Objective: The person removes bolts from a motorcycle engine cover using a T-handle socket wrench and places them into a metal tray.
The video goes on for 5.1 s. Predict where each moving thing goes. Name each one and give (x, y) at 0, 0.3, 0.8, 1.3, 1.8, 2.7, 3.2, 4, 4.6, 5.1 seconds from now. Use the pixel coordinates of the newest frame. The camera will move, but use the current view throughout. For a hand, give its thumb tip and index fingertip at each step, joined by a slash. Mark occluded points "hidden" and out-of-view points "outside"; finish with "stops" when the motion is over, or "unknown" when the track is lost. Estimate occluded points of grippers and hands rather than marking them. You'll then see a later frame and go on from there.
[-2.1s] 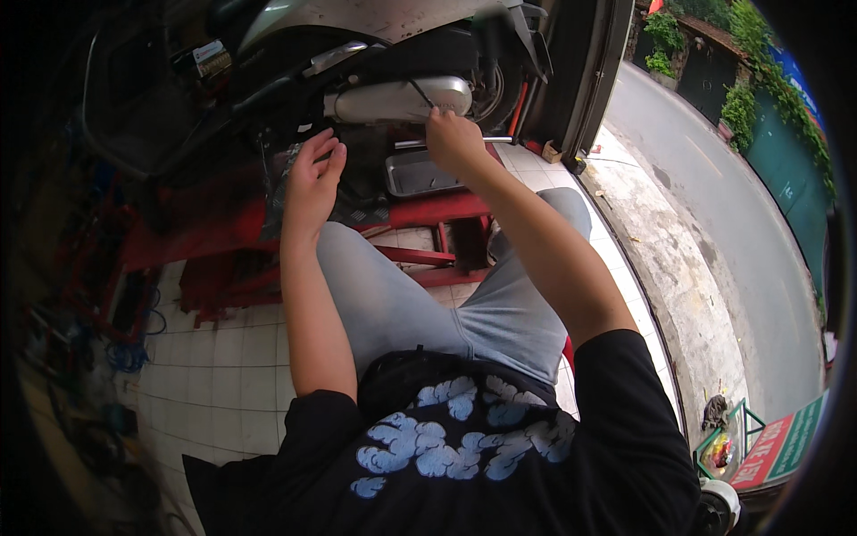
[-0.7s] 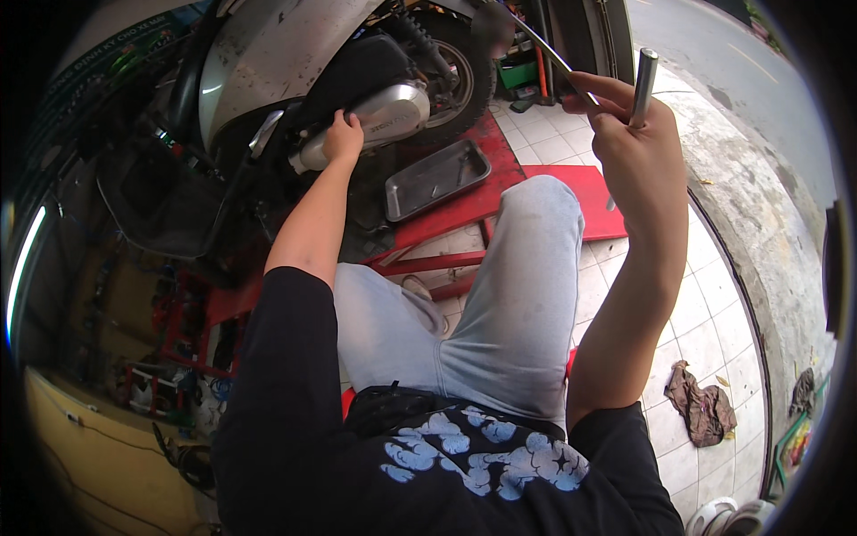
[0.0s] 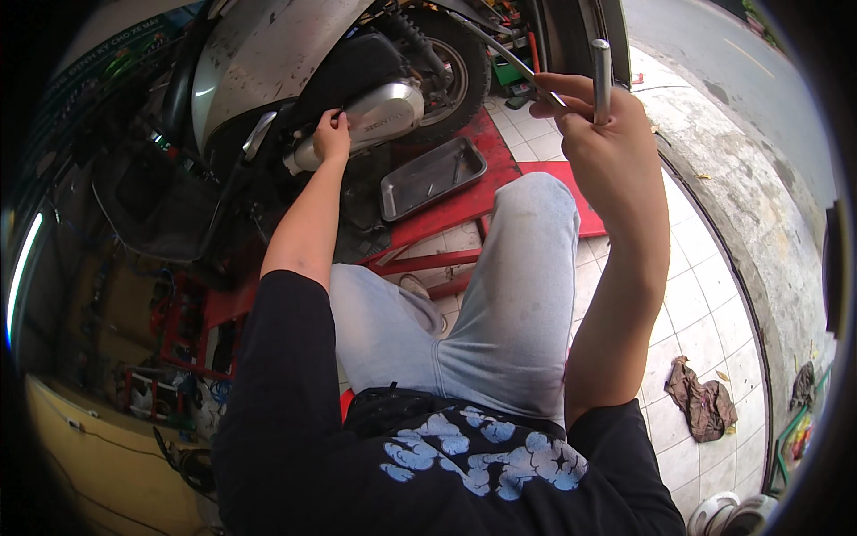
T-handle socket wrench: (538, 83) (536, 85) (511, 91) (417, 132) (429, 122) (435, 120) (449, 124) (441, 127) stops
small steel bolt: (337, 114) (338, 116) (403, 199) (394, 208) hidden hidden hidden hidden hidden hidden
left hand: (344, 115)/(341, 114) (342, 114)/(338, 115) (410, 199)/(407, 198) (351, 204)/(355, 197) (250, 246)/(263, 233) (284, 264)/(298, 253) (262, 269)/(274, 256) (265, 268)/(279, 256) (279, 263)/(292, 251) (284, 260)/(298, 250)
right hand: (574, 113)/(545, 89) (574, 113)/(547, 89) (551, 126)/(523, 93) (442, 153)/(433, 137) (444, 140)/(441, 123) (451, 152)/(444, 125) (464, 152)/(463, 133) (460, 148)/(455, 133) (458, 150)/(453, 134) (455, 159)/(455, 138)

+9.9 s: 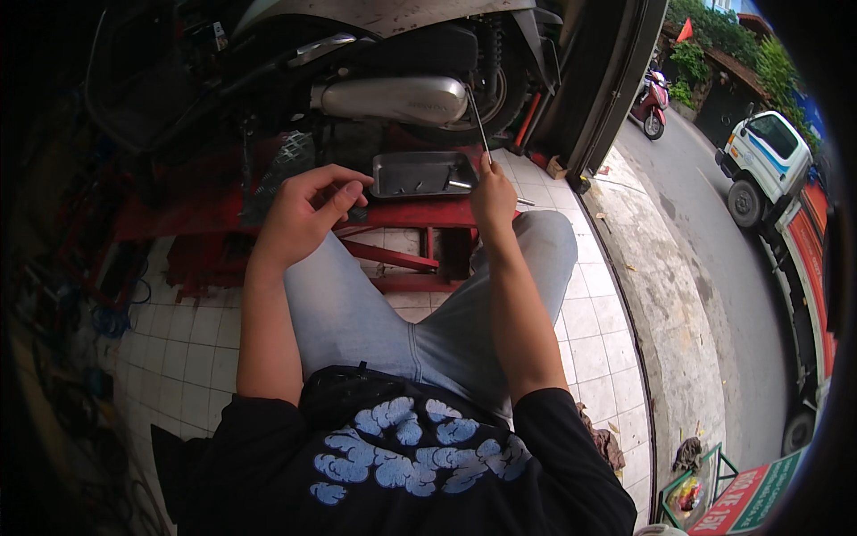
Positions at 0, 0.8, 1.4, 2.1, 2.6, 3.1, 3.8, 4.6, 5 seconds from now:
right hand: (482, 178)/(489, 155) (485, 169)/(488, 155) (490, 168)/(488, 153) (496, 166)/(493, 152) (496, 166)/(492, 151) (497, 166)/(493, 152) (498, 164)/(494, 152) (486, 206)/(488, 165) (477, 188)/(483, 146)

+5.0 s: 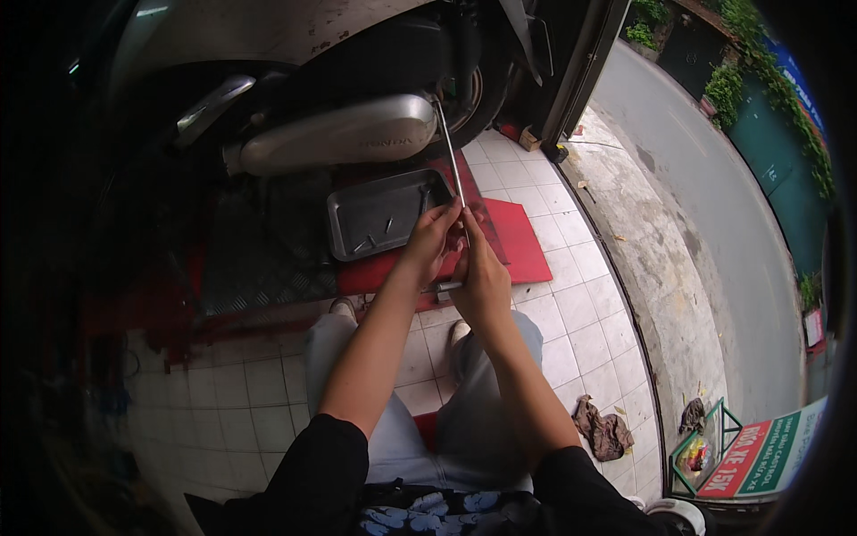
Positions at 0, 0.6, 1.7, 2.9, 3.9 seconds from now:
left hand: (457, 203)/(472, 206) (462, 211)/(474, 214) (474, 215)/(488, 220) (480, 204)/(486, 203) (473, 196)/(478, 200)
right hand: (466, 262)/(469, 209) (522, 264)/(495, 194) (538, 235)/(480, 247) (515, 243)/(481, 251) (515, 229)/(482, 235)

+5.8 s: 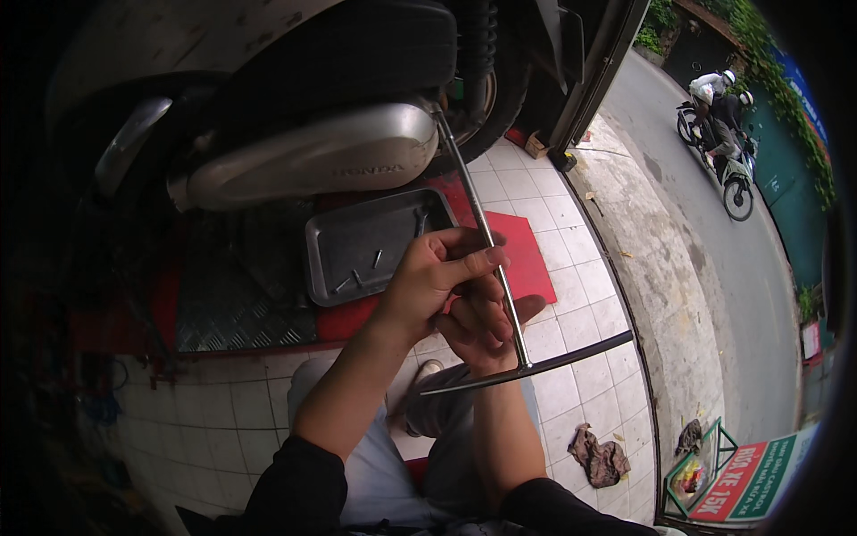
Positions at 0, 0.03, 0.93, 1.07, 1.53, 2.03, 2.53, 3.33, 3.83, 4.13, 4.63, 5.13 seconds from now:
left hand: (497, 252)/(501, 247) (497, 251)/(503, 246) (495, 249)/(503, 241) (491, 245)/(501, 242) (493, 246)/(504, 247) (494, 254)/(504, 246) (492, 257)/(501, 249) (496, 251)/(509, 247) (487, 244)/(507, 248) (483, 236)/(509, 236) (492, 250)/(506, 243) (492, 250)/(501, 236)
right hand: (546, 302)/(498, 293) (546, 301)/(500, 290) (543, 302)/(498, 295) (540, 302)/(495, 288) (551, 300)/(492, 292) (549, 299)/(490, 291) (550, 305)/(495, 300) (545, 303)/(502, 298) (550, 302)/(501, 294) (550, 299)/(505, 289) (547, 303)/(480, 307) (541, 297)/(481, 303)

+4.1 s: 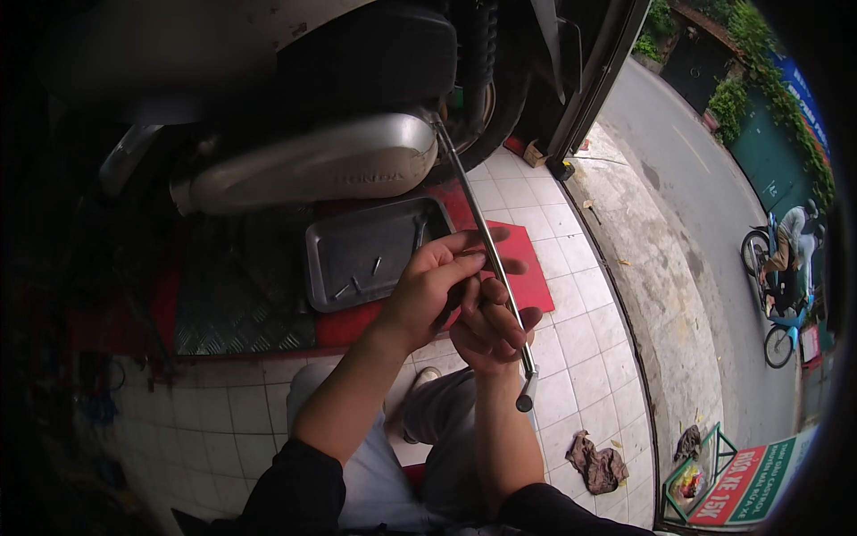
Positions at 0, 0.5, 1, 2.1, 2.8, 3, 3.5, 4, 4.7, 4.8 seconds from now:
T-handle socket wrench: (489, 245) (480, 245) (475, 246) (470, 248) (504, 263) (517, 258) (527, 266) (474, 283) (428, 292) (428, 291)
small steel bolt: hidden hidden hidden hidden (439, 126) (439, 126) (438, 146) (371, 275) hidden hidden
left hand: (480, 244)/(505, 244) (489, 258)/(502, 251) (488, 257)/(497, 244) (478, 249)/(497, 248) (448, 218)/(443, 201) (457, 160)/(445, 145) (436, 164)/(426, 158) (374, 277)/(366, 273) (415, 265)/(425, 261) (415, 267)/(424, 261)
right hand: (545, 305)/(501, 296) (543, 309)/(477, 313) (537, 304)/(477, 309) (529, 322)/(470, 302) (502, 326)/(478, 308) (519, 331)/(493, 311) (535, 333)/(503, 315) (491, 320)/(453, 316) (451, 328)/(419, 327) (450, 326)/(418, 324)

